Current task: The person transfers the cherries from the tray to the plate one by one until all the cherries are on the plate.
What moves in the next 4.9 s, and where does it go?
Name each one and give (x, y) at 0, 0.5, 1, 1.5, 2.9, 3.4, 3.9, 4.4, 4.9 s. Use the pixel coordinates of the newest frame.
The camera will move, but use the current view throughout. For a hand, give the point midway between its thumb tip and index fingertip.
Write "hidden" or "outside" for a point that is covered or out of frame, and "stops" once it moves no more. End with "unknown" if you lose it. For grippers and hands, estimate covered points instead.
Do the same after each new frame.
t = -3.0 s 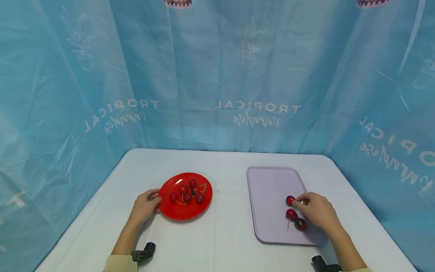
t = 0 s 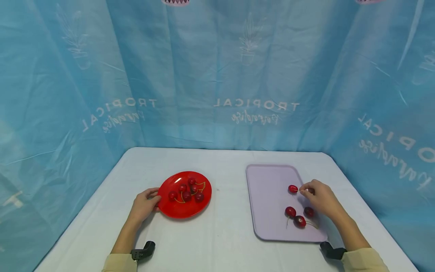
red cherry: (293, 189) (277, 185) (265, 186) (255, 186) (213, 191) (195, 197) (190, 199) (189, 201) (188, 202)
right hand: (301, 192) (288, 185) (276, 185) (265, 185) (219, 188) (206, 195) (198, 196) (199, 203) (203, 203)

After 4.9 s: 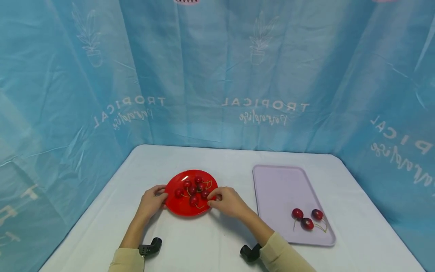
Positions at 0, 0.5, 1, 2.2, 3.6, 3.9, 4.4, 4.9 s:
right hand: (209, 202) (217, 202) (225, 200) (249, 206) (271, 218) (278, 221) (292, 228) (295, 233)

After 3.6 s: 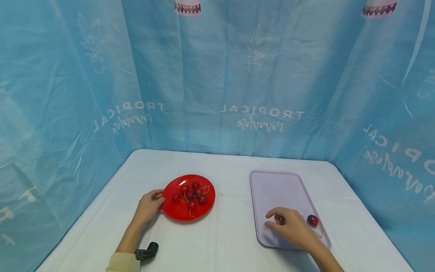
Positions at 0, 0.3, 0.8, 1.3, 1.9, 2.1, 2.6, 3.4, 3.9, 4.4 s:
right hand: (267, 222) (274, 226) (288, 233) (291, 238) (290, 237) (291, 236) (291, 235) (294, 231) (301, 228) (294, 217)

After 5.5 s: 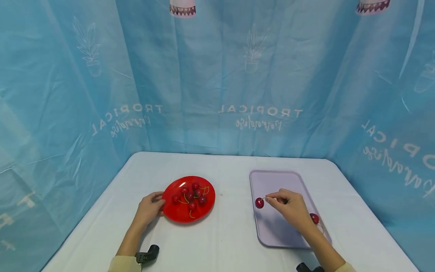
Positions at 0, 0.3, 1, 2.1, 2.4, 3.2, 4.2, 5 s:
red cherry: (260, 202) (252, 201) (235, 200) (210, 202) (203, 207) (198, 208) stops
right hand: (267, 199) (261, 198) (242, 196) (214, 196) (209, 200) (214, 195) (233, 198) (253, 205)

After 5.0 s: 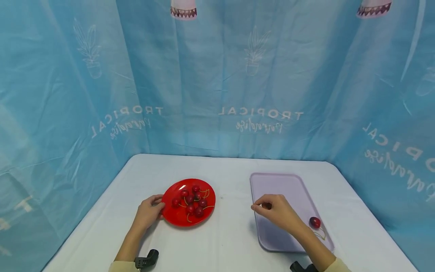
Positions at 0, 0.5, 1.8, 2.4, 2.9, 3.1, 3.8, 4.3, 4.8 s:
pair of dark red cherries: (314, 224) (314, 224) (314, 224) (314, 224) (314, 224) (309, 226) (304, 222) (295, 216) (282, 209)
right hand: (254, 208) (266, 212) (301, 225) (314, 231) (320, 240) (323, 240) (322, 233) (313, 225) (300, 217)

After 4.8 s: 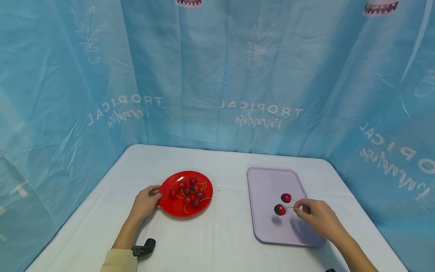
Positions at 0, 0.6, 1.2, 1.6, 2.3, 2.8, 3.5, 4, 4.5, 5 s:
pair of dark red cherries: (283, 204) (267, 197) (248, 190) (242, 189) (226, 190) (216, 190) (194, 194) (184, 196) (181, 197) (182, 199)
right hand: (295, 211) (279, 204) (259, 195) (253, 194) (237, 194) (227, 194) (207, 196) (195, 198) (191, 198) (194, 196)

